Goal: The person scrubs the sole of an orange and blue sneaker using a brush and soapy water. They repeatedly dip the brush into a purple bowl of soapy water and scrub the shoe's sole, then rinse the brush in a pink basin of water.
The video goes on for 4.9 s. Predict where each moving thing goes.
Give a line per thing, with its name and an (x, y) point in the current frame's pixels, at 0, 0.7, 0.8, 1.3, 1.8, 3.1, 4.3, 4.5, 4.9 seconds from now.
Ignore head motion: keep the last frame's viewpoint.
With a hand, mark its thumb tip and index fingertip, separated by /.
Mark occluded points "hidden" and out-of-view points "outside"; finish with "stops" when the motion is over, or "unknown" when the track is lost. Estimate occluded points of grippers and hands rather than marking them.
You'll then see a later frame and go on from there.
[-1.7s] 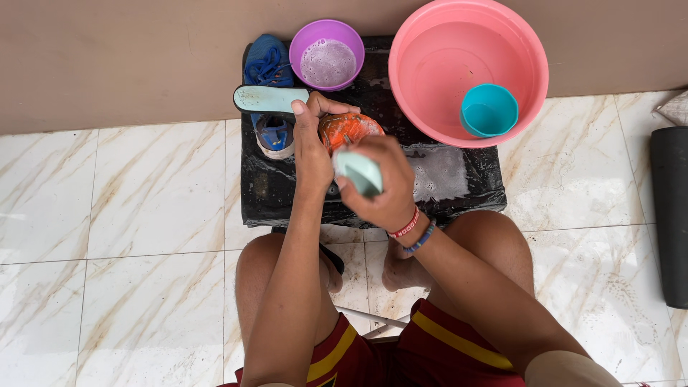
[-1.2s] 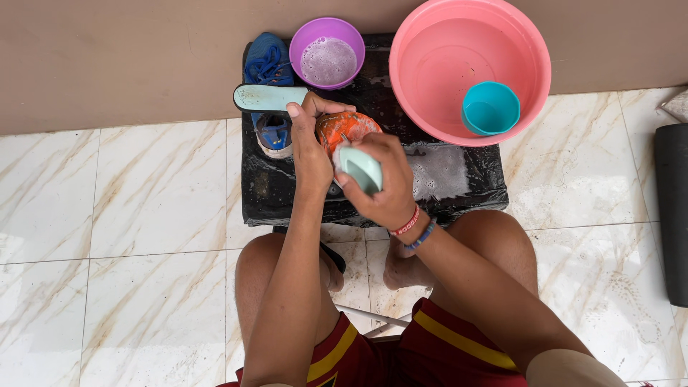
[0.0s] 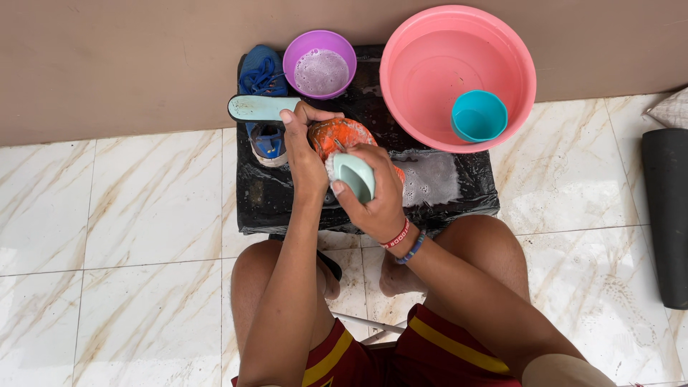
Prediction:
mint green scrub brush: (350, 176) (361, 163) (354, 180) (363, 155) (375, 132) (370, 142) (359, 144) (355, 157) (349, 158)
orange-soled sneaker: (346, 148) (338, 154) (341, 149) (342, 162) (347, 164) (343, 167) (338, 173) (333, 173) (330, 173)
left hand: (281, 117)/(335, 124) (275, 119)/(326, 122) (273, 118)/(328, 123) (285, 119)/(338, 127) (287, 113)/(340, 124) (284, 115)/(337, 127) (277, 121)/(327, 137) (274, 123)/(328, 136) (271, 127)/(322, 138)
right hand: (339, 181)/(351, 147) (348, 164)/(362, 136) (338, 183)/(349, 153) (348, 157)/(361, 127) (359, 133)/(378, 104) (355, 144)/(370, 116) (338, 145)/(356, 119) (336, 161)/(350, 132) (330, 159)/(340, 132)

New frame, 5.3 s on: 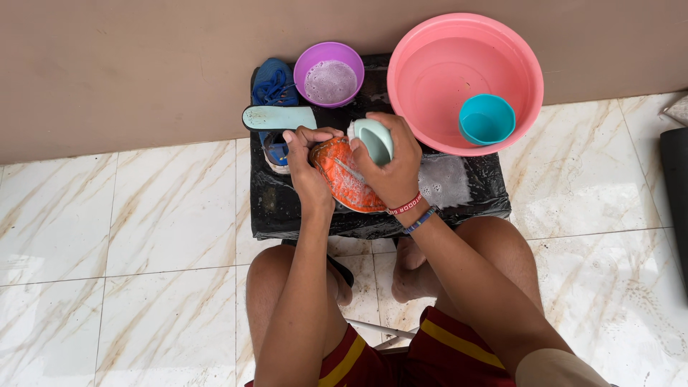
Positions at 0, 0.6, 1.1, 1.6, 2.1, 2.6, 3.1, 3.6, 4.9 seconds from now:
mint green scrub brush: (372, 141) (353, 173) (367, 153) (374, 140) (376, 134) (373, 144) (362, 161) (355, 171) (367, 150)
orange-soled sneaker: (347, 175) (339, 164) (348, 180) (351, 178) (351, 176) (348, 177) (342, 171) (337, 163) (343, 173)
right hand: (356, 138)/(371, 116) (332, 176)/(338, 148) (347, 155)/(358, 129) (360, 140)/(372, 116) (361, 132)/(376, 107) (358, 143)/(374, 121) (347, 163)/(357, 138) (338, 174)/(348, 146) (351, 152)/(363, 128)

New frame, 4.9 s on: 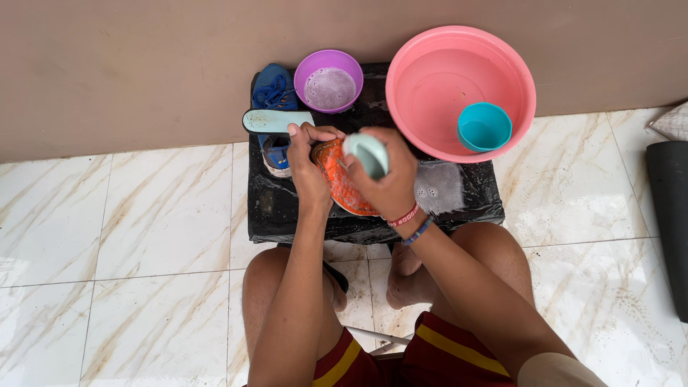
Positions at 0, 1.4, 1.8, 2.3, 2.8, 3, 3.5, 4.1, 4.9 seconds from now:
mint green scrub brush: (367, 155) (349, 188) (354, 175) (352, 183) (350, 190) (368, 149) (381, 140) (359, 164) (382, 139)
orange-soled sneaker: (343, 177) (344, 164) (339, 166) (341, 160) (342, 163) (342, 174) (347, 173) (339, 169) (353, 176)
left hand: (288, 125)/(332, 142) (283, 130)/(333, 145) (285, 130)/(334, 143) (279, 130)/(328, 140) (277, 130)/(325, 142) (283, 127)/(330, 140) (290, 123)/(335, 138) (287, 125)/(332, 140) (301, 121)/(341, 139)
right hand: (351, 156)/(363, 133) (335, 190)/(341, 164) (341, 176)/(352, 149) (336, 183)/(349, 160) (337, 191)/(346, 166) (353, 148)/(369, 126) (368, 137)/(384, 118) (344, 166)/(355, 141) (369, 138)/(384, 115)

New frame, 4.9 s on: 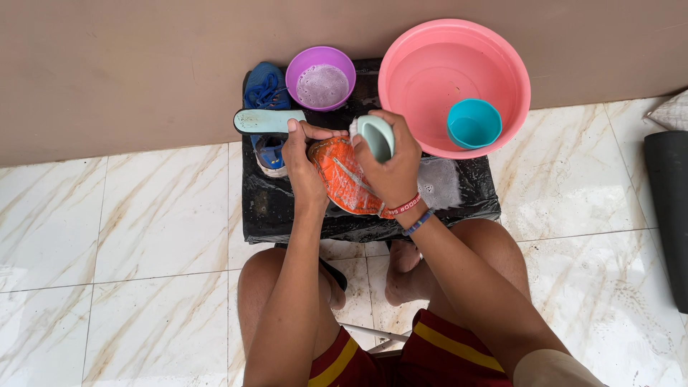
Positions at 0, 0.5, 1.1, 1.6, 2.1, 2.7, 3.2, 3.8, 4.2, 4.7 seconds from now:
mint green scrub brush: (373, 138) (357, 161) (351, 169) (364, 149) (363, 148) (347, 183) (339, 190) (355, 156) (354, 161) (366, 150)
orange-soled sneaker: (344, 175) (336, 174) (332, 177) (341, 179) (339, 176) (337, 164) (340, 161) (339, 181) (335, 181) (341, 182)
left hand: (290, 121)/(331, 139) (287, 122)/(334, 139) (287, 123)/(333, 142) (289, 123)/(332, 139) (284, 120)/(329, 137) (277, 123)/(331, 139) (271, 129)/(333, 139) stops
right hand: (360, 137)/(375, 113) (344, 163)/(355, 137) (336, 172)/(343, 145) (349, 150)/(362, 123) (350, 146)/(363, 123) (332, 187)/(338, 159) (325, 195)/(333, 163) (340, 163)/(355, 131) (340, 168)/(350, 137) (350, 155)/(363, 123)

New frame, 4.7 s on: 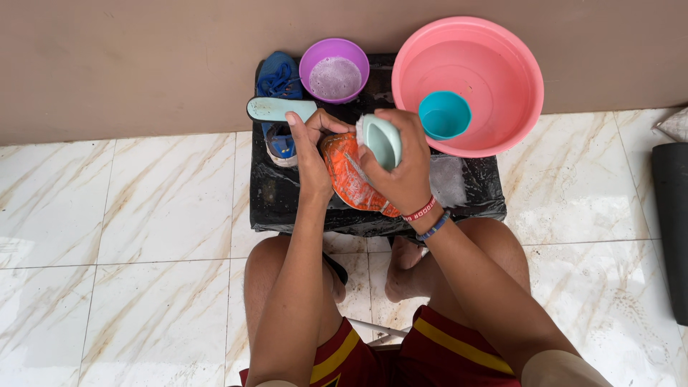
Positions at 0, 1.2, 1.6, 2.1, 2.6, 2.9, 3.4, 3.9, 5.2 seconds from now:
mint green scrub brush: (380, 141) (360, 159) (366, 152) (371, 154) (382, 140) (372, 154) (381, 133) (371, 131) (367, 136)
orange-soled sneaker: (353, 172) (339, 169) (343, 169) (348, 171) (352, 174) (350, 177) (356, 174) (355, 174) (359, 179)
right hand: (363, 146)/(378, 114) (346, 161)/(357, 136) (349, 153)/(363, 128) (357, 156)/(369, 128) (367, 142)/(386, 116) (358, 158)/(368, 130) (366, 138)/(381, 106) (363, 137)/(375, 112) (351, 143)/(363, 134)

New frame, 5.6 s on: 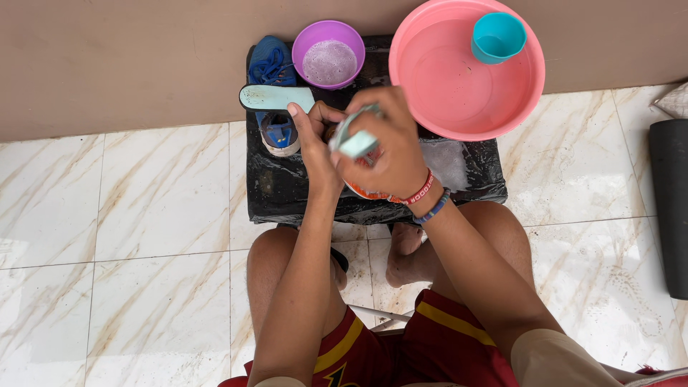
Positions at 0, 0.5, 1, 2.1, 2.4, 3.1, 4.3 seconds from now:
mint green scrub brush: (356, 134) (358, 164) (371, 153) (367, 168) (370, 171) (398, 122) (369, 166)
orange-soled sneaker: (361, 172) (349, 146) (352, 152) (362, 157) (367, 162) (376, 168) (353, 154)
left hand: (288, 110)/(344, 124) (292, 104)/(349, 122) (316, 103)/(356, 122) (348, 119)/(360, 106) (356, 121)/(366, 113) (355, 124)/(366, 128) (347, 123)/(360, 130)
right hand: (333, 150)/(351, 141) (339, 188)/(358, 178) (353, 172)/(371, 167) (351, 189)/(367, 180) (355, 193)/(370, 187) (376, 136)/(398, 133) (348, 182)/(365, 177)

